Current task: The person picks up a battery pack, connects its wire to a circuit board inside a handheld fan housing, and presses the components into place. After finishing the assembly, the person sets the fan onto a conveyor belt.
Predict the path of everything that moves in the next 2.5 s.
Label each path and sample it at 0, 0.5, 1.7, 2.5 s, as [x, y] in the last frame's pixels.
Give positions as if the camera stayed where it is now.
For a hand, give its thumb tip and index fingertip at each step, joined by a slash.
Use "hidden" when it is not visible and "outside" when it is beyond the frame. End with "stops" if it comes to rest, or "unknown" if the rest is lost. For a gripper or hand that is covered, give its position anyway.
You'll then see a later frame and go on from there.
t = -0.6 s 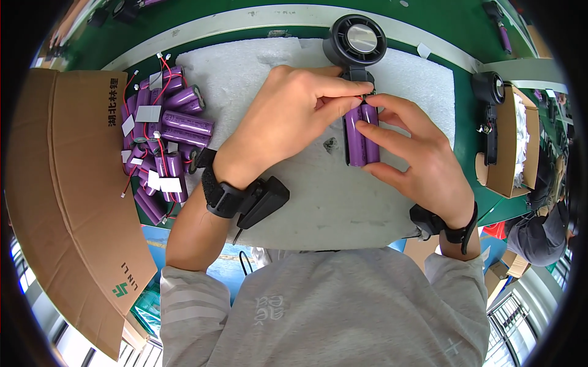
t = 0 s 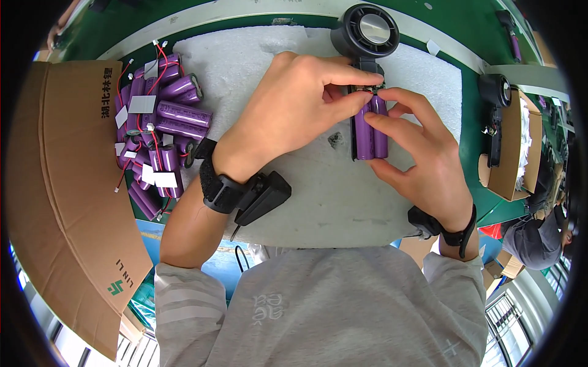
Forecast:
black handheld fan housing: [367, 59] [367, 60] [374, 54] outside
purple two-cell battery pack: [371, 128] [371, 125] [374, 116] hidden
left hand: [357, 97]/[374, 76] [362, 125]/[373, 83] [369, 115]/[384, 67] [373, 81]/[374, 60]
right hand: [378, 159]/[370, 121] [379, 149]/[386, 109] [375, 146]/[379, 88] outside

